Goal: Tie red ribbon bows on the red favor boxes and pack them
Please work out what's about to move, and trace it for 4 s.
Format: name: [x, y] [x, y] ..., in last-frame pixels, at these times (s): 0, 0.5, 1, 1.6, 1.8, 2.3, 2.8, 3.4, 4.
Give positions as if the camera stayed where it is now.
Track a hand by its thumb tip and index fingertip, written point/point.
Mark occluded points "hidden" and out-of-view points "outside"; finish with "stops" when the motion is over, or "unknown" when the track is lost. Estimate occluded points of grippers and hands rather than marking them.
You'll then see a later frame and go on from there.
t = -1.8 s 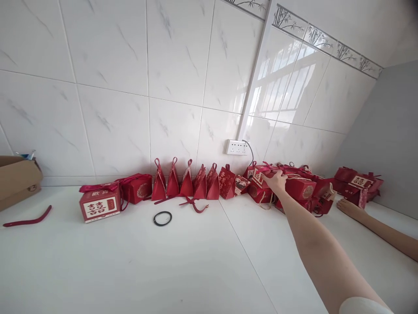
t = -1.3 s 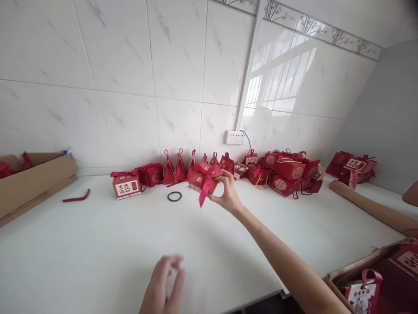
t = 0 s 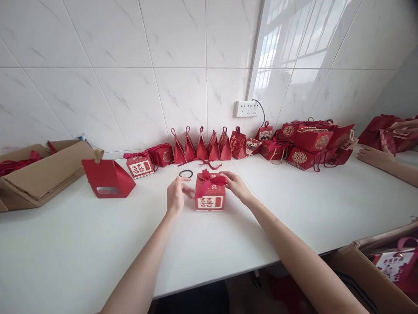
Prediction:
red favor box with cream double-happiness label and ribbon bow: [210, 192] [212, 196] [212, 197] [209, 198] [210, 198] [209, 201] [210, 198] [208, 197] [207, 194]
left hand: [180, 175]/[190, 181] [203, 182]/[201, 178] [200, 186]/[197, 196] [189, 180]/[193, 181] [198, 184]/[198, 182] [198, 184]/[198, 188] [194, 183]/[195, 187] [201, 181]/[192, 176] [204, 186]/[196, 183]
right hand: [219, 174]/[216, 174] [215, 178]/[219, 182] [222, 179]/[220, 182] [223, 177]/[219, 182] [223, 179]/[220, 185] [220, 181]/[219, 185] [223, 182]/[221, 184] [220, 181]/[219, 185] unknown

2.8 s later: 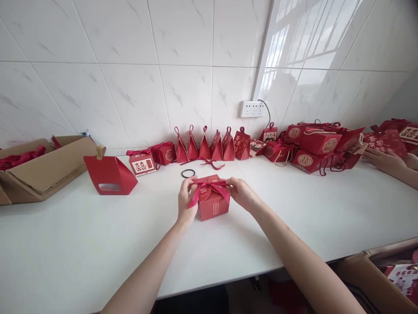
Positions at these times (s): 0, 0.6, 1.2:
left hand: [197, 182]/[197, 187] [203, 181]/[195, 176] [207, 186]/[199, 183]

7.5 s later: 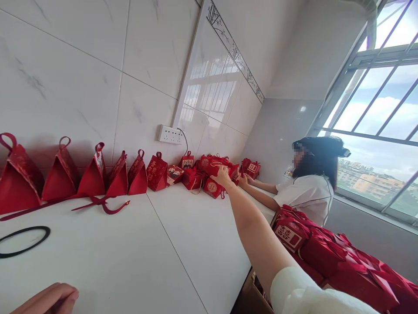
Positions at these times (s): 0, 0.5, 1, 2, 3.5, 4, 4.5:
red favor box with round gold emblem, rope handle and ribbon bow: [220, 169] [220, 174] [217, 173] outside outside [54, 295] [70, 257]
right hand: [213, 176]/[218, 168] [217, 175]/[220, 171] [213, 174]/[221, 171] outside [85, 266]/[90, 243] outside/[83, 226] [62, 309]/[105, 211]

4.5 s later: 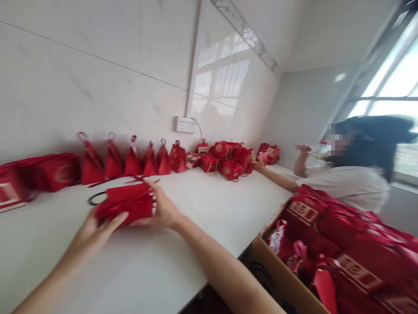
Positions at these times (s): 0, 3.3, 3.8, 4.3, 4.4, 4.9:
red favor box with round gold emblem, rope handle and ribbon bow: [127, 204] [120, 212] [118, 212] [113, 212] [117, 210] [120, 216]
right hand: [129, 231]/[143, 178] [124, 238]/[125, 206] [120, 237]/[126, 206] [131, 227]/[145, 197] [133, 223]/[147, 212] [140, 226]/[156, 225]

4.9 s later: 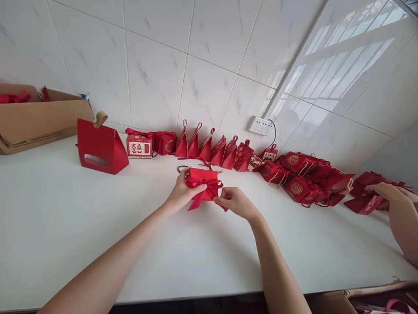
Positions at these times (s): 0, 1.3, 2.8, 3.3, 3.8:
red favor box with round gold emblem, rope handle and ribbon bow: [202, 185] [208, 186] stops
right hand: [214, 200]/[225, 206] [219, 185]/[225, 194] [221, 176]/[225, 185] [221, 176]/[226, 185] [212, 203]/[221, 166]

